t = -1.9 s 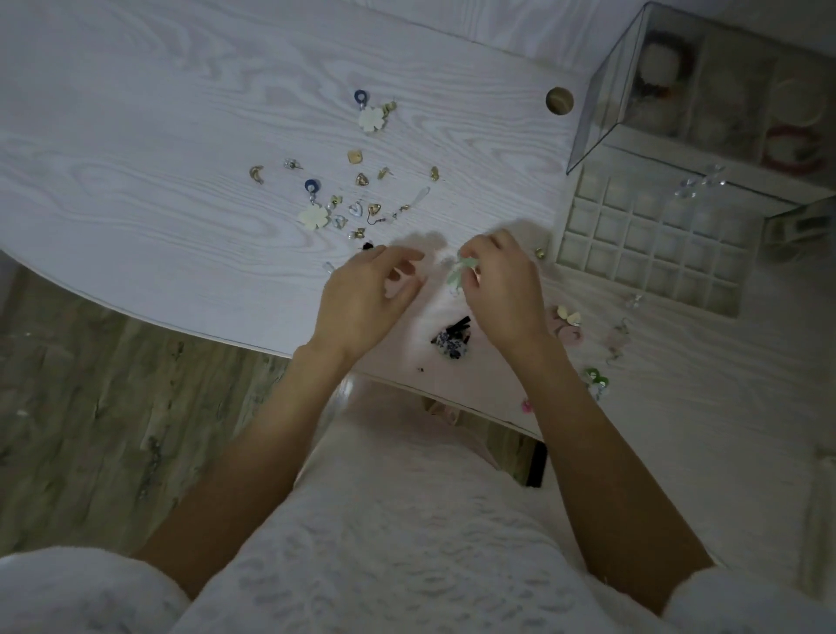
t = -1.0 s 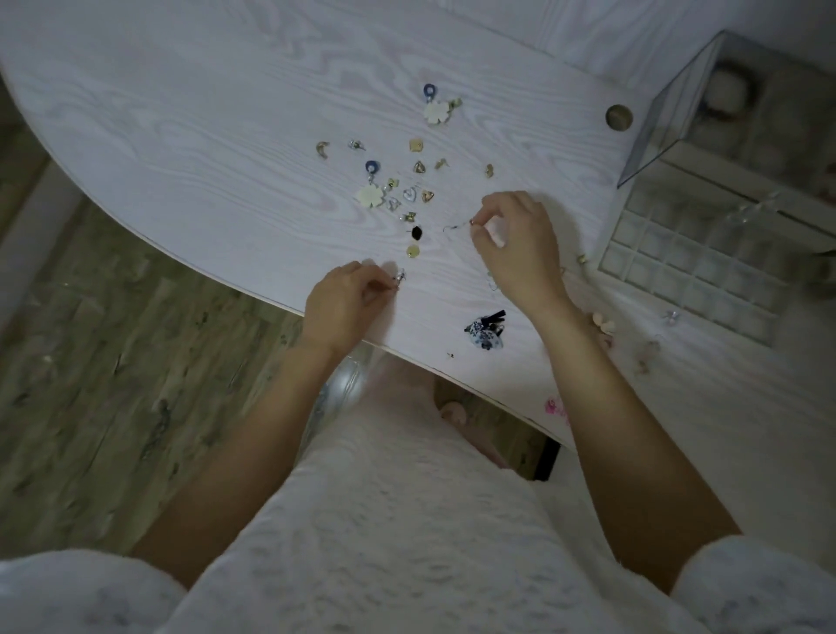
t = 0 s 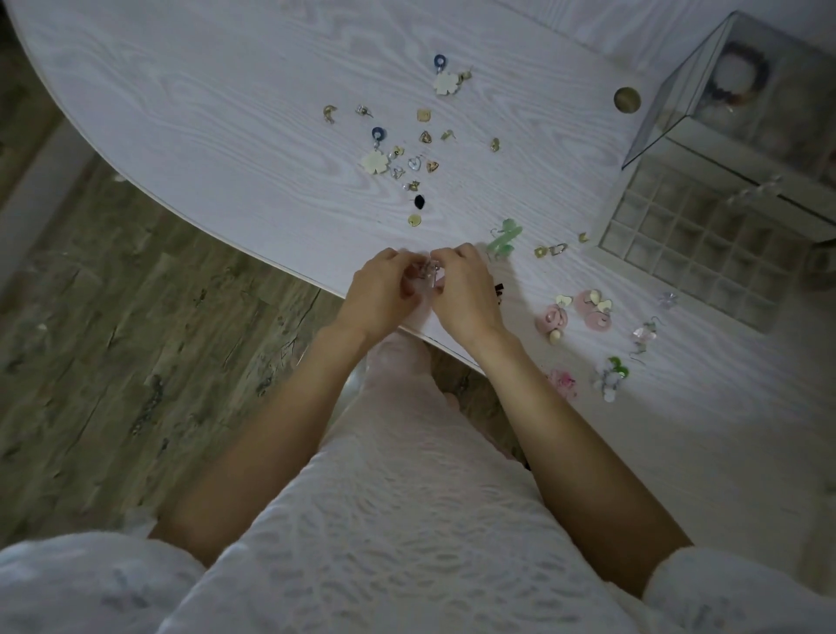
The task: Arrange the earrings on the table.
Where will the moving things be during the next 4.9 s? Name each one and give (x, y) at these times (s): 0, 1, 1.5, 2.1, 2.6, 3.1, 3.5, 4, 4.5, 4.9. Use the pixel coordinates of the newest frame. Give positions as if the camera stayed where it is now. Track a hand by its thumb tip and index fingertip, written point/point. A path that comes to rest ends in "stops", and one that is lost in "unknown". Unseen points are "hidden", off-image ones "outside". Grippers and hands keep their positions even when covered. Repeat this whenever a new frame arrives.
black square stud earring: (419, 201) (427, 203) (449, 203) (516, 186) (513, 196) (484, 187) (481, 181) (507, 181) (542, 196) (548, 193)
black square stud earring: (423, 115) (423, 115) (423, 115) (423, 115) (423, 115) (423, 115) (423, 115) (436, 97) (531, 186) (540, 188)
round black and gold earring: (415, 220) (416, 223) hidden hidden (435, 176) stops
left hand: (411, 293)/(424, 260) (410, 223)/(412, 220) (403, 216)/(405, 211) (456, 180)/(465, 173) (401, 185)/(406, 167) (434, 187)/(446, 174) (410, 114)/(413, 95) (432, 96)/(430, 93) (526, 195)/(518, 191) (535, 191)/(543, 185)
right hand: (438, 282)/(432, 254) (431, 207)/(421, 197) (453, 203)/(446, 187) (520, 189)/(516, 183) (515, 199)/(511, 185) (489, 190)/(480, 179) (486, 183)/(477, 174) (512, 180)/(507, 175) (550, 204)/(546, 190) (550, 203)/(546, 188)

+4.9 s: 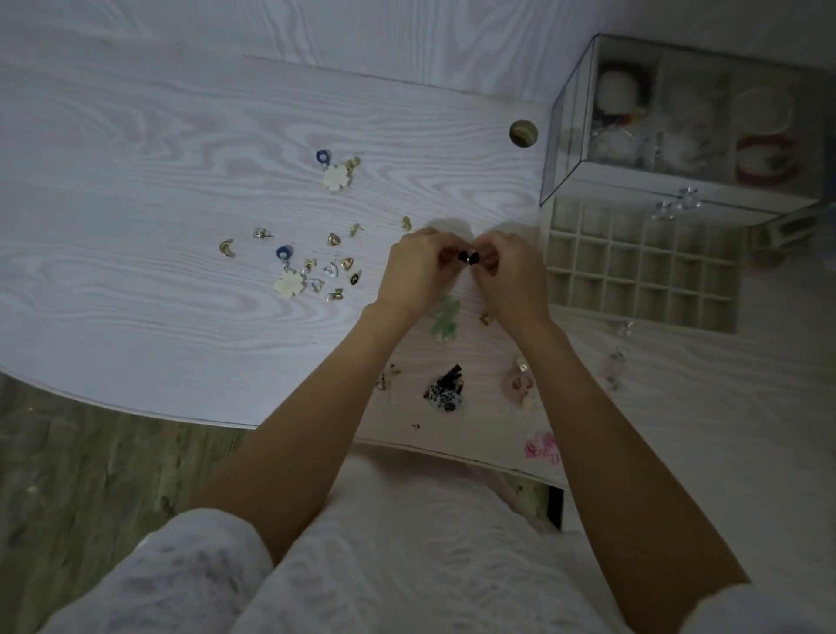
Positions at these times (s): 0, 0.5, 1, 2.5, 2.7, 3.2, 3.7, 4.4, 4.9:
white flower earring with blue stud: (333, 171) (333, 171) (332, 173) (403, 310) (397, 315) (405, 319) (402, 326) (396, 320) (405, 318)
white flower earring with blue stud: (289, 277) (289, 277) (289, 277) (381, 321) (381, 314) (386, 315) (382, 320) (383, 319) (391, 320)
left hand: (461, 260)/(467, 249) (377, 264)/(382, 256) (288, 297)/(275, 280) (375, 330)/(367, 312) (373, 326)/(372, 307) (392, 335)/(382, 320) (376, 324)/(364, 306) (379, 333)/(379, 300) (385, 330)/(385, 302)
right hand: (479, 266)/(471, 252) (455, 256)/(447, 242) (342, 182)/(330, 162) (413, 294)/(404, 275) (404, 316)/(392, 298) (422, 307)/(408, 310) (399, 315)/(401, 303) (407, 316)/(402, 303) (406, 332)/(399, 302)

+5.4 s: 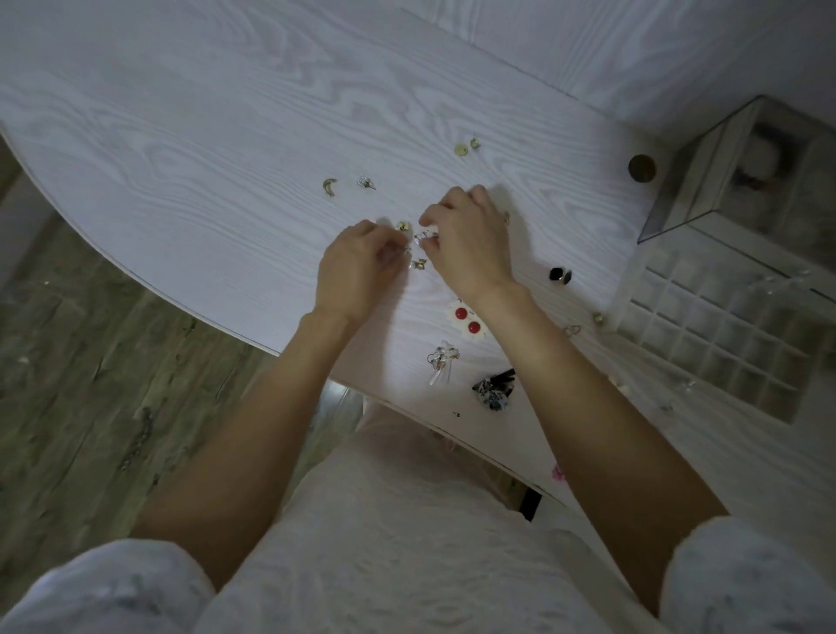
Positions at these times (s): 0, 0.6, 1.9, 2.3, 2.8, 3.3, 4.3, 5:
silver heart earring: (421, 237) (449, 246) (572, 241) (570, 238) stops
silver heart earring: (405, 244) hidden (563, 239) stops
small gold cluster earring: (419, 264) (419, 264) (419, 264) (417, 265) (413, 265) (393, 265) (504, 260) (510, 258)
small gold cluster earring: (404, 227) (404, 227) (404, 227) (404, 227) (404, 227) (404, 229) (528, 268) (523, 272)
left hand: (399, 253)/(401, 245) (381, 236)/(377, 238) (553, 232)/(547, 233) (490, 239)/(494, 229) (423, 270)/(418, 259) (388, 275)/(387, 261) (501, 265)/(510, 258) (497, 259)/(510, 239)
right hand: (425, 229)/(425, 213) (454, 242)/(452, 243) (583, 245)/(568, 225) (547, 245)/(536, 221) (439, 235)/(423, 216) (403, 225)/(396, 217) (532, 271)/(531, 259) (525, 274)/(526, 256)

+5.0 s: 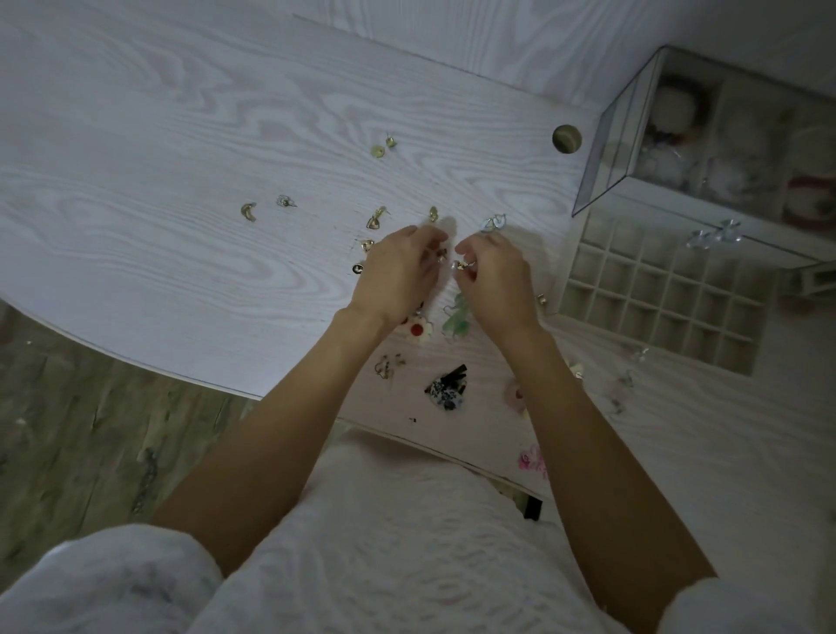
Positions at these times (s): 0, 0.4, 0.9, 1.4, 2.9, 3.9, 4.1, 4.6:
round black and gold earring: (358, 268) (358, 268) (358, 268) (358, 268) (407, 235) (502, 244) (539, 239) (539, 250)
round black and gold earring: (378, 152) (378, 152) (378, 152) (378, 152) hidden (464, 220) (530, 221) (534, 236)
gold heart earring: (367, 246) (367, 246) (367, 246) (367, 243) (396, 222) stops
left hand: (429, 257)/(440, 234) (442, 259)/(452, 248) (365, 269)/(372, 260) (357, 267)/(349, 252) (385, 142)/(384, 142) (458, 216)/(463, 219) (527, 219)/(526, 217) (538, 221)/(541, 223)
right hand: (461, 267)/(460, 249) (471, 266)/(460, 241) (461, 256)/(449, 243) (368, 251)/(356, 232) (412, 232)/(397, 226) (508, 239)/(502, 237) (544, 234)/(540, 228) (550, 252)/(558, 241)

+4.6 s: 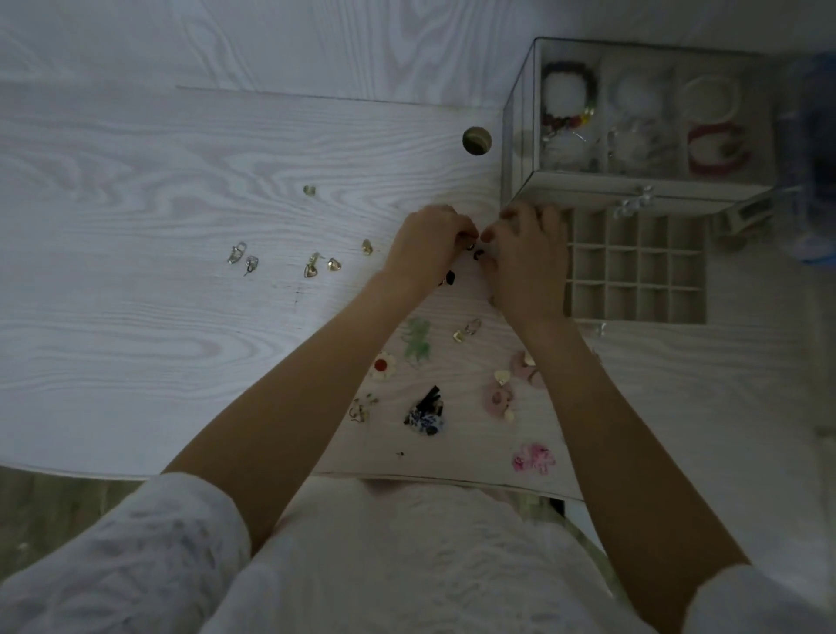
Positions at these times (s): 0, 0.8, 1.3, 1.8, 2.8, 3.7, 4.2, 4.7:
gold crescent moon earring: (236, 252) (236, 252) (236, 252) (247, 277) (248, 281) (266, 303) (282, 296) (306, 289)
left hand: (469, 230)/(474, 229) (427, 242)/(429, 242) (253, 284)/(216, 251) (248, 294)/(246, 267) (251, 281)/(251, 263) (268, 305)/(265, 302) (279, 298)/(280, 290) (305, 291)/(304, 284)
right hand: (489, 255)/(493, 243) (467, 254)/(459, 246) (360, 246)/(352, 229) (272, 284)/(257, 266) (273, 269)/(275, 260) (322, 259)/(320, 251) (404, 232)/(378, 222) (366, 253)/(359, 238)

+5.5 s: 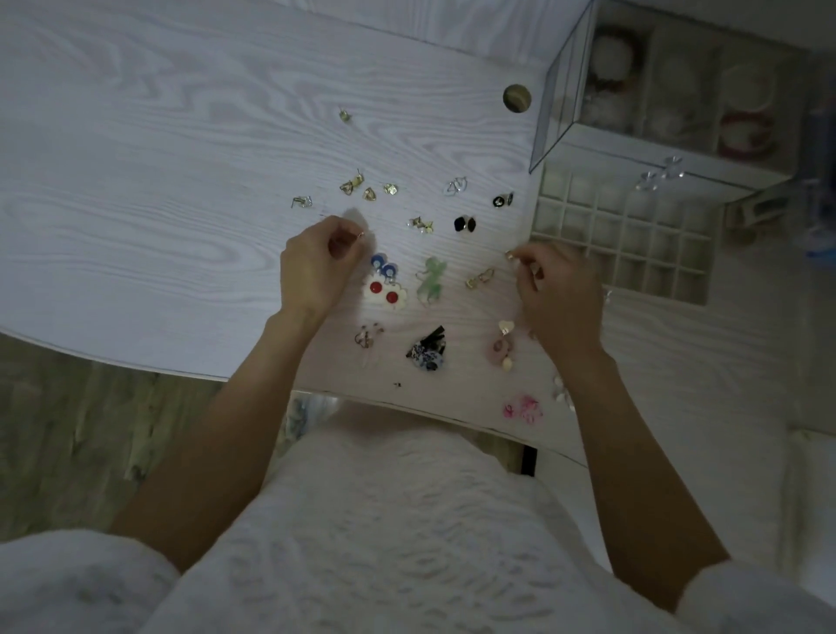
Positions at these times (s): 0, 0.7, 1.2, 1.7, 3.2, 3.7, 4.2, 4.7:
gold crescent moon earring: (363, 235) (359, 242) (334, 243) (316, 246) (323, 276) (323, 276) (323, 276) hidden
gold crescent moon earring: (486, 276) (485, 279) (421, 234) (346, 246) (331, 272) (331, 272) (331, 272) hidden
small gold stud earring: (509, 255) (509, 255) (509, 255) (509, 255) (509, 255) (502, 266) (486, 270) (470, 266)
left hand: (367, 236)/(359, 234) (362, 242)/(353, 243) (329, 246)/(329, 243) (299, 264)/(301, 229) (442, 296)/(441, 268) (465, 290)/(464, 289) (472, 269)/(466, 266) (346, 231)/(344, 228)
right hand: (524, 262)/(516, 256) (494, 278)/(492, 270) (417, 231)/(427, 231) (361, 241)/(348, 226) (527, 272)/(528, 255) (515, 256)/(514, 254) (497, 267)/(503, 272) (479, 264)/(487, 268)

